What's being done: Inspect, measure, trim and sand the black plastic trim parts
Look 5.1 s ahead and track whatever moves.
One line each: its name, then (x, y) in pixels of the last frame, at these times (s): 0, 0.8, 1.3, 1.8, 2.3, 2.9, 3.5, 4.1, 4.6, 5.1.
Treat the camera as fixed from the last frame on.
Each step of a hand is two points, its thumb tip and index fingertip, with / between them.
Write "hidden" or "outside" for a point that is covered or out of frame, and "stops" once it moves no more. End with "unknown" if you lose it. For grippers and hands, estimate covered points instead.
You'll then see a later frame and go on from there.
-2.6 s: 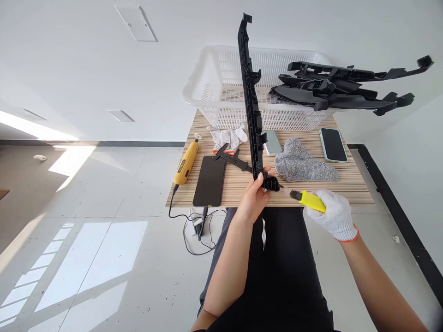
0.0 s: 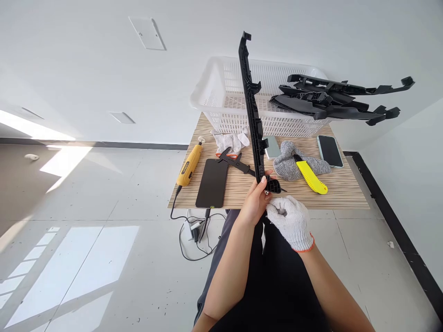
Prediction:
long black plastic trim part: (253, 118) (253, 119) (254, 121) (258, 126) (257, 138) (261, 135) (263, 138) stops
yellow utility knife: (310, 175) (310, 175) (310, 175) (310, 175) (311, 176) (323, 165) (291, 182) (292, 179) (290, 182) (298, 178)
left hand: (268, 176)/(271, 172) (266, 175)/(271, 173) (266, 176)/(270, 172) (267, 177)/(274, 173) (266, 177)/(269, 172) (267, 177)/(270, 174) (272, 199)/(272, 188) (272, 190)/(274, 185) (275, 191)/(277, 186) (272, 188)/(273, 183)
right hand: (272, 203)/(276, 213) (269, 200)/(271, 207) (286, 198)/(284, 205) (298, 189)/(290, 195) (306, 185)/(315, 181) (338, 174)/(329, 177) (313, 170)/(309, 177) (313, 171)/(307, 177) (311, 174)/(306, 180) (316, 174)/(310, 180)

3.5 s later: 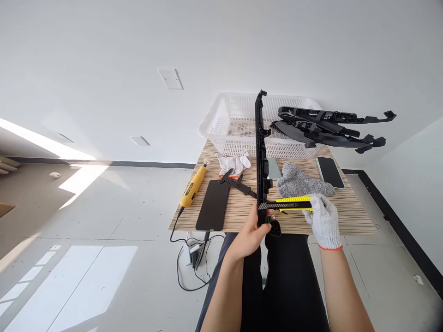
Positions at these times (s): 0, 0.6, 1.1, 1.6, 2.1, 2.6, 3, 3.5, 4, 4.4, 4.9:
long black plastic trim part: (262, 161) (263, 163) (263, 163) (262, 162) (266, 164) (271, 164) (269, 164) (268, 164) stops
left hand: (272, 222)/(272, 211) (270, 213)/(273, 207) (274, 214)/(276, 208) (270, 211)/(273, 205) (276, 217)/(274, 209) (277, 217)/(273, 212) (273, 214)/(268, 213) (270, 212)/(270, 209) (270, 212)/(270, 206) (271, 212)/(271, 207) (265, 207)/(269, 203)
right hand: (312, 192)/(309, 199) (312, 193)/(307, 198) (310, 196)/(306, 202) (315, 197)/(310, 202) (313, 199)/(308, 203) (313, 199)/(308, 202) (314, 198)/(309, 202) (311, 199)/(307, 203) (310, 199)/(305, 200) stops

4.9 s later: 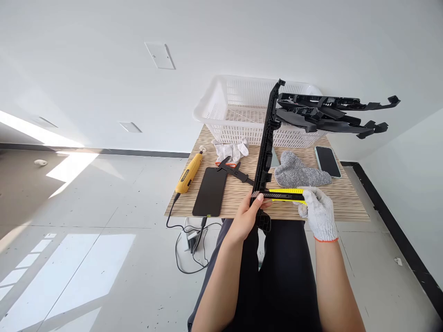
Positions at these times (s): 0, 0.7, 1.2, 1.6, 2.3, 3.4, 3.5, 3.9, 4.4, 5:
long black plastic trim part: (264, 154) (261, 154) (258, 154) (252, 162) (259, 172) (251, 178) (252, 179) (252, 179) (256, 177) (256, 177)
yellow utility knife: (284, 196) (288, 192) (285, 200) (312, 187) (299, 187) (290, 194) (286, 199) (284, 199) (285, 196) (286, 196)
left hand: (262, 194)/(267, 190) (263, 193)/(267, 190) (259, 192)/(265, 192) (254, 187)/(265, 193) (256, 188)/(261, 199) (250, 188)/(258, 187) (250, 190)/(259, 185) (247, 187)/(255, 179) (251, 188)/(251, 176) (252, 189)/(252, 176)
right hand: (305, 187)/(300, 189) (308, 188)/(303, 190) (289, 203)/(286, 191) (305, 200)/(305, 196) (297, 201)/(298, 197) (295, 203)/(292, 195) (292, 205)/(290, 199) (286, 204)/(288, 199) stops

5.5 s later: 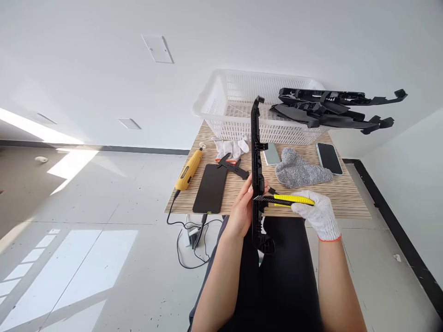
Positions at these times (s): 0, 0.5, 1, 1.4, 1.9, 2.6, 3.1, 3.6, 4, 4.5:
yellow utility knife: (286, 200) (285, 199) (290, 191) (291, 190) (292, 193) (289, 199) (287, 198) (288, 195) (287, 197) (285, 198)

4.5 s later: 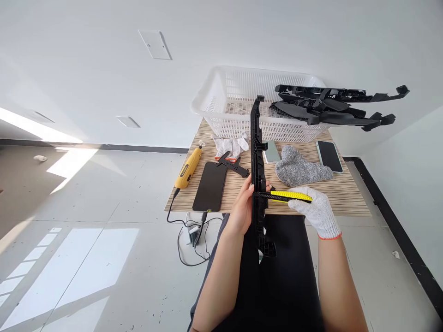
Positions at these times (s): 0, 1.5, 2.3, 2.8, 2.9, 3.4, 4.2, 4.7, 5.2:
long black plastic trim part: (258, 175) (256, 202) (258, 186) (260, 188) (260, 187) (261, 188) stops
yellow utility knife: (284, 196) (295, 193) (291, 192) (289, 192) (291, 193) (287, 197) (290, 193) stops
left hand: (254, 184)/(255, 172) (252, 185)/(261, 188) (254, 185)/(262, 181) (271, 200)/(270, 187) stops
right hand: (287, 202)/(288, 193) (300, 200)/(297, 191) (292, 197)/(293, 189) (291, 198)/(293, 189) stops

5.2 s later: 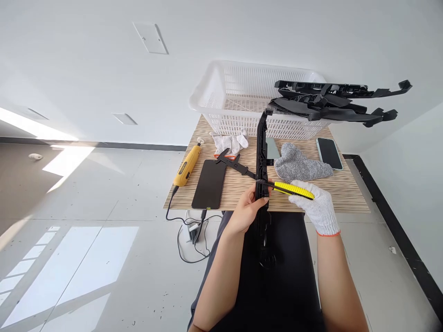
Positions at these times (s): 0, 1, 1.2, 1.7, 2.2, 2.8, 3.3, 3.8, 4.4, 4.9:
long black plastic trim part: (262, 188) (261, 190) (261, 191) (261, 191) (260, 193) (258, 213) (250, 222) (259, 222) (201, 269) hidden
yellow utility knife: (288, 189) (291, 185) (292, 183) (290, 189) (294, 183) stops
left hand: (271, 197)/(272, 182) (271, 197)/(273, 183) (270, 197)/(272, 182) (271, 199)/(272, 183) (265, 190)/(267, 180) (254, 183)/(268, 185) (236, 183)/(249, 201) (252, 192)/(262, 184) (181, 297)/(196, 284) unknown
right hand: (288, 197)/(291, 183) (289, 193)/(293, 181) (291, 192)/(294, 180) (290, 197)/(291, 184) (296, 192)/(299, 178) (297, 194)/(299, 180) stops

